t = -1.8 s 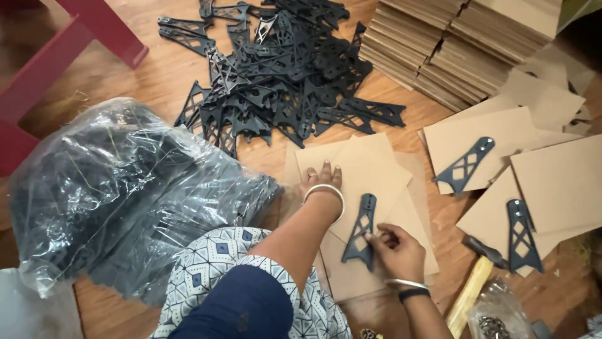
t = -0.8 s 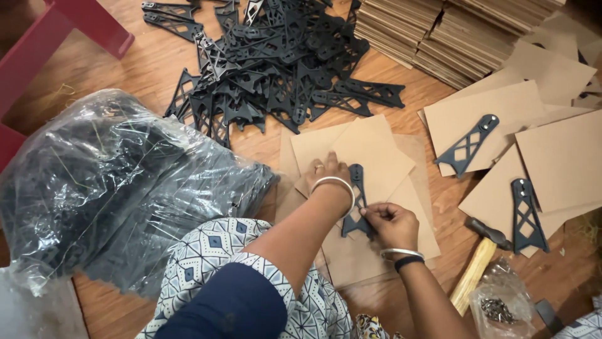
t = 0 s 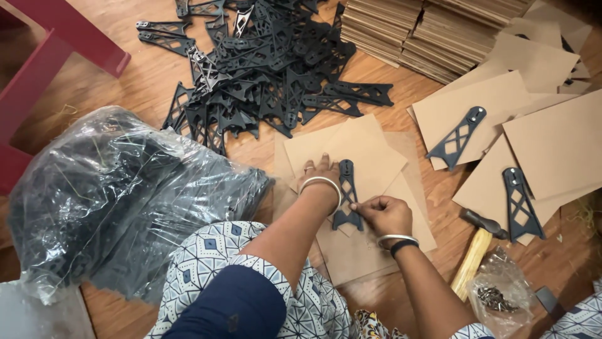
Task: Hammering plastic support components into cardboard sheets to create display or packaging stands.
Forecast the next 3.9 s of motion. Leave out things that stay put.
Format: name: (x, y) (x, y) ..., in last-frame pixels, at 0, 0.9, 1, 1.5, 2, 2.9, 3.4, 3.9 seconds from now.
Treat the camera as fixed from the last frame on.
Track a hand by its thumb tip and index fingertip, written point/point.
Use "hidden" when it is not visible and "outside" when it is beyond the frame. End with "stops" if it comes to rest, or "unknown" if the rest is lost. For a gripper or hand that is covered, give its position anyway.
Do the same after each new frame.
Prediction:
left hand: (333, 186)/(335, 159) (335, 186)/(338, 160) (336, 187)/(338, 160) (335, 186)/(336, 159) (344, 195)/(329, 161) (344, 196)/(324, 155) (335, 175)/(328, 153) (334, 173)/(323, 150)
right hand: (354, 207)/(363, 212) (354, 207)/(364, 213) (354, 208)/(364, 213) (354, 209)/(363, 214) (357, 210)/(366, 215) (485, 286)/(494, 288) (405, 188)/(409, 190) (357, 160)/(352, 158)

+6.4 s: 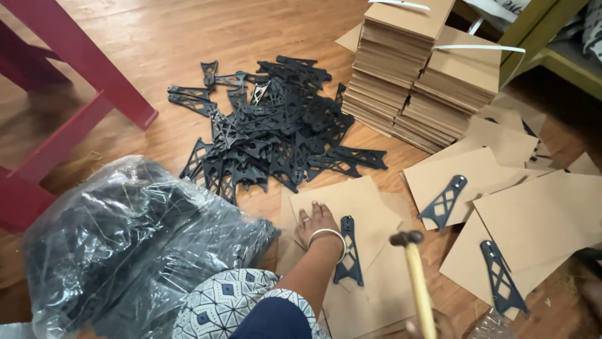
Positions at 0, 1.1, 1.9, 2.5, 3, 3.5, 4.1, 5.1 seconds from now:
hammer with wooden handle: (418, 282) (376, 242) (379, 270) stops
left hand: (332, 226)/(321, 202) (331, 224)/(325, 205) (353, 249)/(330, 206) (338, 236)/(305, 212) (347, 239)/(315, 209) (331, 225)/(326, 212) (333, 230)/(325, 209) (328, 223)/(320, 202)
right hand: (408, 316)/(422, 304) (386, 261)/(392, 263) (450, 337)/(455, 332) outside outside outside outside (351, 217)/(350, 220)

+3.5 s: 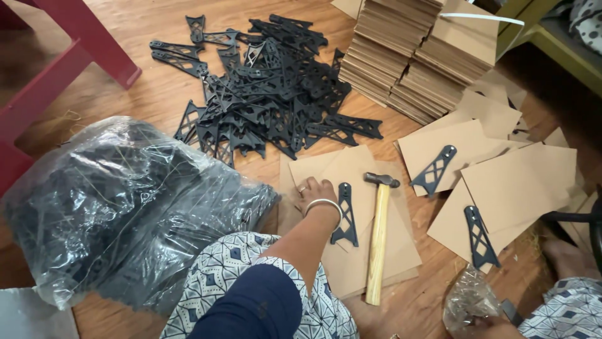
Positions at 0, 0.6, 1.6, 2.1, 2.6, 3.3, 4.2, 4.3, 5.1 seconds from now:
hammer with wooden handle: (379, 230) (379, 230) (379, 230) (379, 230) (379, 230) (395, 227) (409, 222) (365, 231) (411, 239)
left hand: (329, 196)/(323, 184) (330, 201)/(323, 180) (325, 194)/(317, 174) (334, 198)/(316, 173) (326, 200)/(318, 180) (338, 222)/(321, 173) (325, 199)/(320, 176) (328, 205)/(320, 175) (367, 248)/(350, 201)
right hand: (476, 335)/(482, 324) (490, 316)/(496, 323) (348, 188)/(346, 192) (339, 189)/(341, 190) (353, 193)/(353, 198) (398, 270)/(407, 251) (399, 248)/(410, 227) (380, 252)/(389, 230) (361, 269)/(403, 260)

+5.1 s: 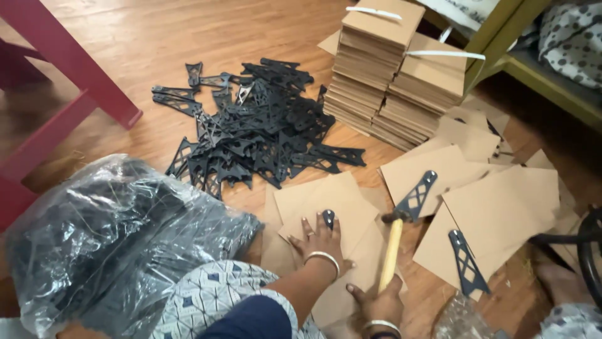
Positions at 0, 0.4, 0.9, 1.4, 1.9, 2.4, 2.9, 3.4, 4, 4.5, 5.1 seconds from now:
black plastic lattice support: (327, 231) (327, 221) hidden hidden hidden hidden hidden hidden (487, 204) (452, 246) (452, 246)
brown cardboard sheet: (325, 213) (325, 207) (345, 229) (342, 225) (340, 224) (339, 224) (338, 227) (344, 228) (484, 190) (469, 207) (469, 207)
hammer with wooden handle: (391, 252) (387, 252) (404, 256) (407, 246) (385, 250) (374, 250) (383, 237) (413, 299) (423, 315) (484, 278) (481, 276)
left hand: (351, 263)/(334, 218) (342, 240)/(335, 219) (324, 232)/(305, 205) (339, 256)/(327, 205) (338, 254)/(325, 204) (338, 255)/(326, 205) (337, 255)/(324, 205) (332, 225)/(314, 192) (323, 197)/(304, 193) (316, 195)/(300, 194) (307, 197)/(304, 197)
right hand: (349, 285)/(390, 276) (346, 286)/(387, 278) (383, 289)/(406, 285) (388, 286)/(402, 272) (388, 288)/(404, 275) (381, 284)/(393, 273) (375, 275)/(385, 269) (373, 287)/(403, 273) (490, 236)/(469, 240) (475, 279)/(465, 278) (473, 266)/(472, 267)

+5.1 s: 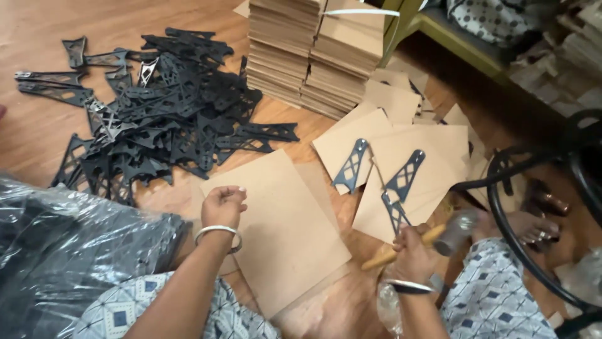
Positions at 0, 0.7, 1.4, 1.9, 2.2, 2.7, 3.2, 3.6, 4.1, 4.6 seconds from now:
hammer with wooden handle: (419, 242) (430, 245) (385, 232) stops
brown cardboard sheet: hidden hidden hidden hidden (354, 42) (351, 31) (323, 66) (316, 114) (321, 81) (296, 202)
left hand: (243, 191)/(240, 192) (238, 198)/(236, 198) (237, 192)/(235, 190) (281, 208)/(259, 209) (292, 215)/(266, 211) (290, 203)/(269, 199) (284, 206)/(261, 205) (284, 203)/(263, 204) (284, 197)/(265, 205) (272, 214)/(264, 221)
right hand: (411, 234)/(410, 235) (398, 237)/(403, 239) (386, 252)/(390, 260) (315, 254)/(328, 237) (317, 141)/(339, 117) (350, 75)/(364, 58) (335, 141)/(337, 99) (336, 110)/(352, 115) (348, 95)/(353, 92) (318, 228)/(324, 209)

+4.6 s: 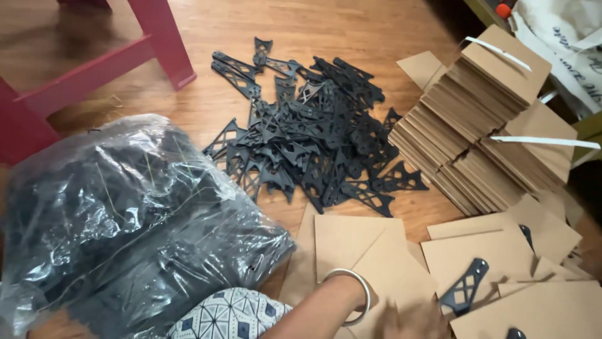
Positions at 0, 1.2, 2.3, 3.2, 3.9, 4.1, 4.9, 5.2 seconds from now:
brown cardboard sheet: (390, 282) (367, 278) (369, 272) (368, 269) (377, 274) stops
black plastic lattice support: hidden outside (361, 314) (365, 303) stops
left hand: (368, 286)/(351, 284) (351, 285)/(357, 258) (349, 271)/(356, 254) (349, 288)/(358, 258) (356, 291)/(359, 258) (358, 304)/(362, 260) (356, 298)/(352, 254) (365, 303)/(355, 253)
right hand: (401, 323)/(415, 305) (387, 332)/(397, 308) (368, 329)/(370, 332) (368, 321)/(371, 323) (368, 321)/(372, 325) (368, 321)/(371, 324) outside outside

